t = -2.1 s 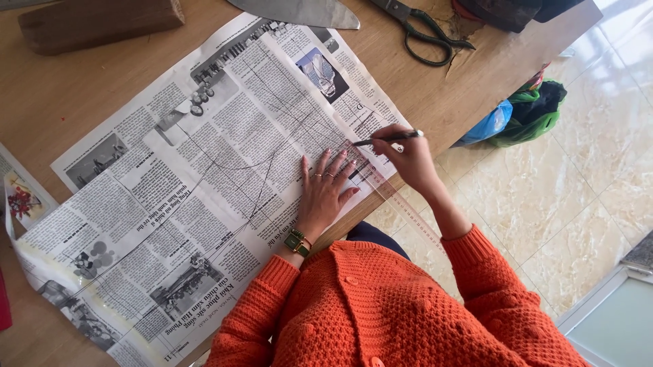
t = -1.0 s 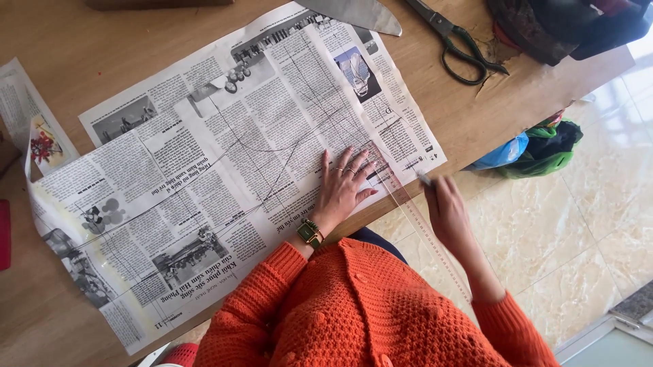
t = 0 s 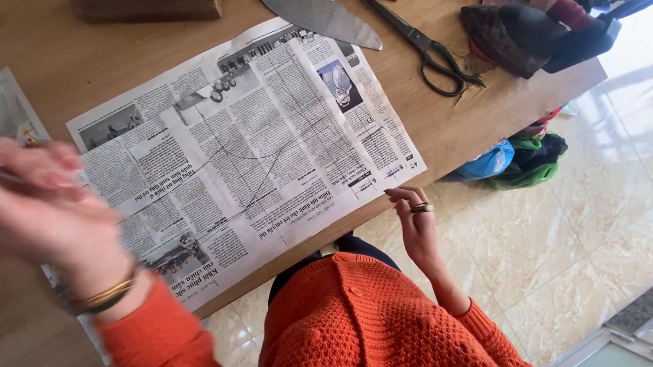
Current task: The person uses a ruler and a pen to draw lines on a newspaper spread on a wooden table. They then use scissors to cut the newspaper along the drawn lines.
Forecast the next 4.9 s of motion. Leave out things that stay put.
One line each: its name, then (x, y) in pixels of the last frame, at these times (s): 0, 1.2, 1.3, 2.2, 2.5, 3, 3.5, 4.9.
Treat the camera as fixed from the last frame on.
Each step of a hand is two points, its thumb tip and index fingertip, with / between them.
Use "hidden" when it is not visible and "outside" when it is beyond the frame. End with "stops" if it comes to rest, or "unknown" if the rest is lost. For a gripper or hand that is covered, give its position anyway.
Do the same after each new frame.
clear ruler with red markings: hidden (325, 173) (325, 173) (327, 173) (326, 168) (282, 90) (352, 186) (357, 192)
black pen: (416, 208) (377, 157) (376, 157) (373, 154) (389, 169) (402, 207) (407, 250) (397, 204)
left hand: outside/(43, 177) (307, 203)/(309, 179) (308, 204)/(309, 179) (308, 206)/(310, 180) (311, 200)/(312, 178) (260, 61)/(270, 64) (356, 186)/(338, 153) (366, 195)/(340, 149)
right hand: (401, 199)/(387, 192) (367, 155)/(366, 152) (367, 154)/(365, 152) (360, 154)/(359, 154) (377, 164)/(371, 157) (372, 207)/(388, 211) (386, 246)/(398, 254) (385, 199)/(386, 198)

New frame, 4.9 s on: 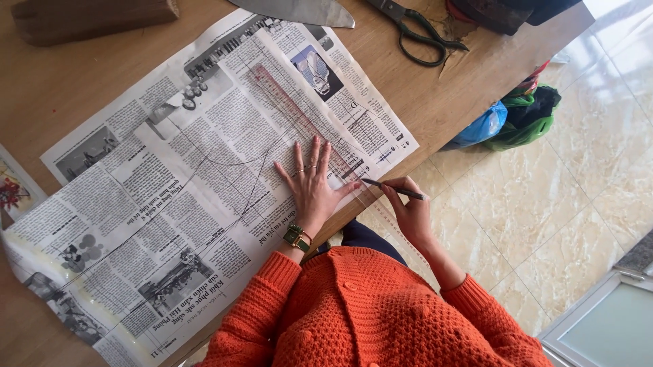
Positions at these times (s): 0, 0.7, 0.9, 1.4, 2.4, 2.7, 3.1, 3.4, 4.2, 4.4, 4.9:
clear ruler with red markings: (353, 181) (358, 183) (360, 182) (429, 97) (395, 76) stops
black pen: (395, 189) (429, 198) (399, 220) (447, 100) (380, 132) (377, 128) (378, 128) (379, 128) (377, 125) (377, 126) (379, 131)
left hand: (362, 184)/(329, 141) (362, 183)/(330, 139) (363, 183)/(329, 139) (361, 196)/(344, 172) stops
right hand: (382, 185)/(383, 185) (414, 196)/(412, 194) (377, 228)/(381, 199) (427, 112)/(424, 86) (356, 149)/(361, 146) (355, 142)/(359, 140) (356, 137)/(360, 137) (358, 132)/(364, 131) (357, 134)/(362, 134) (355, 133)/(361, 133) (356, 140)/(363, 139)

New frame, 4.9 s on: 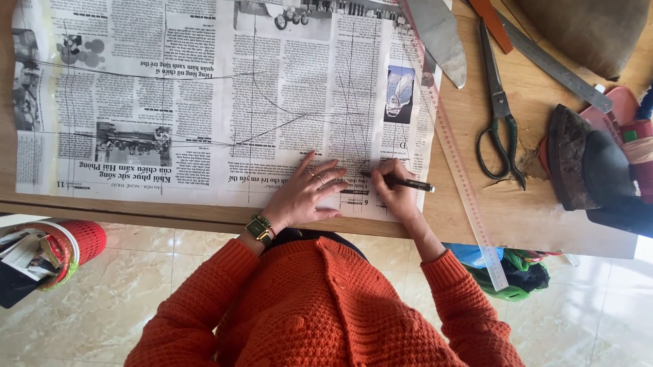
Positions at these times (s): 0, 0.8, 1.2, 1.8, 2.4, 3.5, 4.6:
clear ruler with red markings: (452, 150) (452, 150) (453, 149) (426, 217) (376, 271) (385, 264) (386, 262)
black pen: (399, 180) (405, 179) (452, 161) (437, 249) (385, 304) (396, 296) (397, 296)
left hand: (340, 215)/(348, 186) (341, 215)/(348, 186) (342, 213)/(348, 185) (342, 201)/(346, 181) (350, 174)/(354, 150) stops
right hand: (375, 170)/(381, 175) (383, 163)/(387, 166) (434, 150)/(452, 148) (427, 224)/(439, 239) (373, 281)/(385, 295) (384, 274)/(397, 287) (386, 274)/(397, 286)

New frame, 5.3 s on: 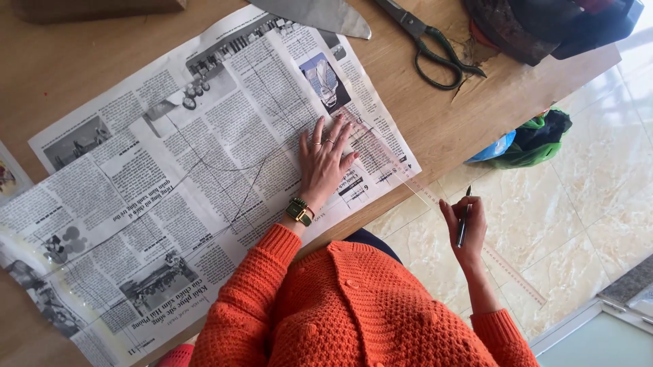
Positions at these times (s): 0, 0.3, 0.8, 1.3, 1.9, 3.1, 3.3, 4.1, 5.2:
black pen: (463, 217) (468, 212) (468, 212) (468, 212) (469, 213) (471, 212) (471, 212) (472, 211) (475, 201)
right hand: (442, 204)/(460, 208) (446, 199)/(463, 204) (447, 199)/(463, 204) (447, 199)/(462, 204) (447, 200)/(462, 205) (449, 199)/(466, 204) (449, 199)/(465, 204) (450, 199)/(466, 205) (453, 189)/(467, 189)

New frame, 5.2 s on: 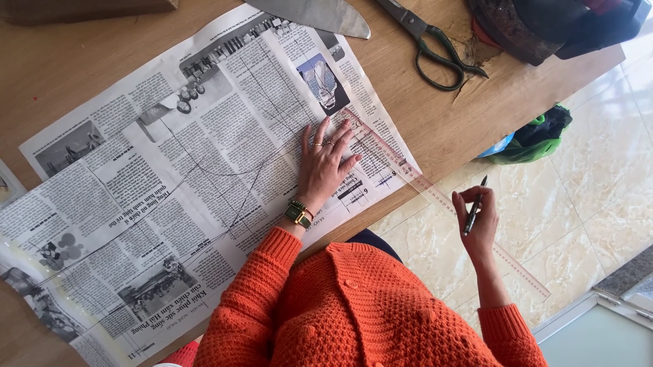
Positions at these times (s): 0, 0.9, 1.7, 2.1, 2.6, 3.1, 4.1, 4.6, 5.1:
clear ruler with red markings: (445, 201) (441, 200) (444, 200) (447, 200) (451, 206) (449, 206) (458, 178) (314, 186) (245, 186)
black pen: (475, 206) (381, 111) (445, 127) (484, 216) (473, 217) (476, 217) (491, 193) (354, 178) (442, 99)
long newspaper sheet with drawn pattern lines: (181, 209) (181, 209) (181, 209) (181, 209) (181, 209) (182, 210) (96, 250) (100, 272) (100, 272)
left hand: (362, 156)/(353, 129) (360, 155)/(352, 133) (361, 153)/(353, 131) (361, 153)/(352, 130) (361, 154)/(353, 130) (362, 161)/(355, 135) (266, 197)/(260, 197) (287, 186)/(297, 177) (238, 189)/(229, 185)
right hand: (454, 194)/(468, 194) (357, 100)/(363, 108) (430, 104)/(422, 101) (474, 195)/(476, 194) (456, 201)/(466, 203) (458, 200)/(469, 204) (471, 176)/(482, 178) (342, 174)/(341, 165) (421, 97)/(423, 93)

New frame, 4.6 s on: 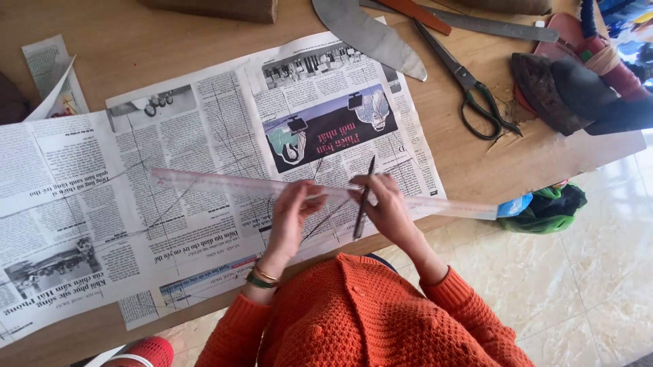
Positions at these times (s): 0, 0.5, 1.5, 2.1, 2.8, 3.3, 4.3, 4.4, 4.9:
clear ruler with red markings: (326, 193) (260, 175) (232, 176) (213, 177) (244, 162) (325, 194) (381, 90) stops
black pen: (364, 198) (463, 146) (426, 125) (414, 124) (393, 160) (403, 216) (336, 102) (319, 90) (330, 87)
left hand: (299, 187)/(310, 182) (248, 180)/(241, 174) (249, 174)/(238, 169) (249, 173)/(237, 167) (251, 166)/(242, 160) (310, 193)/(308, 186) (354, 204)/(334, 195) stops
right hand: (353, 192)/(355, 182) (444, 140)/(446, 137) (411, 127)/(415, 126) (394, 132)/(396, 131) (376, 150)/(367, 142) (382, 226)/(390, 214) (325, 112)/(321, 113) (310, 100)/(304, 105) (313, 111)/(316, 110)

